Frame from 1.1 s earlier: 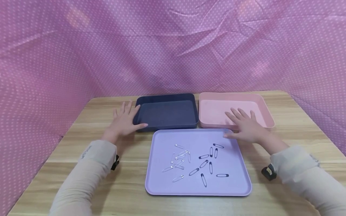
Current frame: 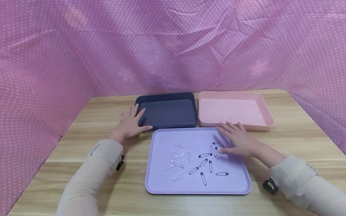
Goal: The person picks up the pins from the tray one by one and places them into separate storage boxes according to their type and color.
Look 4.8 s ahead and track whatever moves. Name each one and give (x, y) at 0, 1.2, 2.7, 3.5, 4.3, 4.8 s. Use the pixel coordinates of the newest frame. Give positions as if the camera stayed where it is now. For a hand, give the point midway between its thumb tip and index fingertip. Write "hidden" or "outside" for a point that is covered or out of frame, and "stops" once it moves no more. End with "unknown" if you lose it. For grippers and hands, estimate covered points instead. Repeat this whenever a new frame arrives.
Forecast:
black safety pin: (218, 145) (218, 145) (217, 145) (212, 139) (200, 127) (194, 120)
right hand: (215, 139) (213, 144) (216, 144) (211, 139) (199, 128) (193, 120)

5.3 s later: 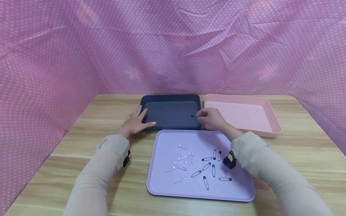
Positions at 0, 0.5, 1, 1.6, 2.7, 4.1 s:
black safety pin: (195, 117) (191, 114) (188, 114) (184, 113) (178, 119) (178, 119)
right hand: (195, 118) (191, 115) (188, 115) (184, 114) (178, 117) (186, 115)

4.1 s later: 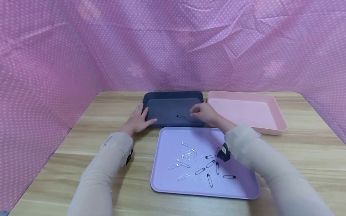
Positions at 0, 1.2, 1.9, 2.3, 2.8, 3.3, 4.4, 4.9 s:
black safety pin: (222, 154) (222, 154) (222, 154) (222, 154) (220, 156) (221, 158) (206, 138) (198, 130)
right hand: (188, 114) (204, 128) (217, 142) (221, 149) (218, 154) (221, 157) (205, 138) (198, 131)

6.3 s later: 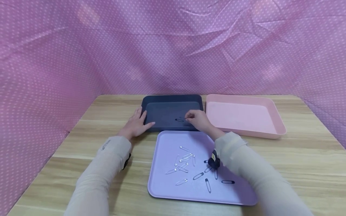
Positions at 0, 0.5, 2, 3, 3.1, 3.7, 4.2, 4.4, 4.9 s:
right hand: (184, 119) (182, 115) (180, 115) (189, 119) (192, 121) (206, 134) (215, 149) (217, 156) (223, 174)

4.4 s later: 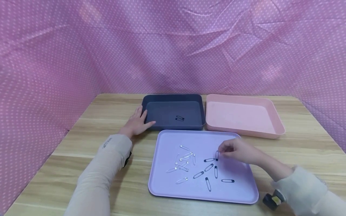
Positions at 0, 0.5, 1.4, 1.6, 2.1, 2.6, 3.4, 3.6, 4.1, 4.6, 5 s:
black safety pin: (228, 181) (228, 181) (228, 182) (228, 182) (222, 176) (212, 164) (201, 135) (197, 131) (191, 121) (184, 116) (181, 114)
right hand: (217, 154) (223, 172) (228, 181) (228, 181) (222, 175) (213, 163) (201, 135) (197, 130) (191, 120) (184, 115) (181, 114)

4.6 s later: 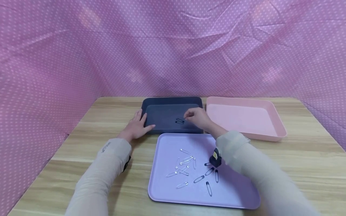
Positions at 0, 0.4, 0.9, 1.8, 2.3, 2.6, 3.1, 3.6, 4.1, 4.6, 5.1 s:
right hand: (183, 118) (181, 117) (179, 118) (179, 116) (182, 117) (186, 119) (190, 125) (198, 133) (206, 145) (213, 154) (216, 159)

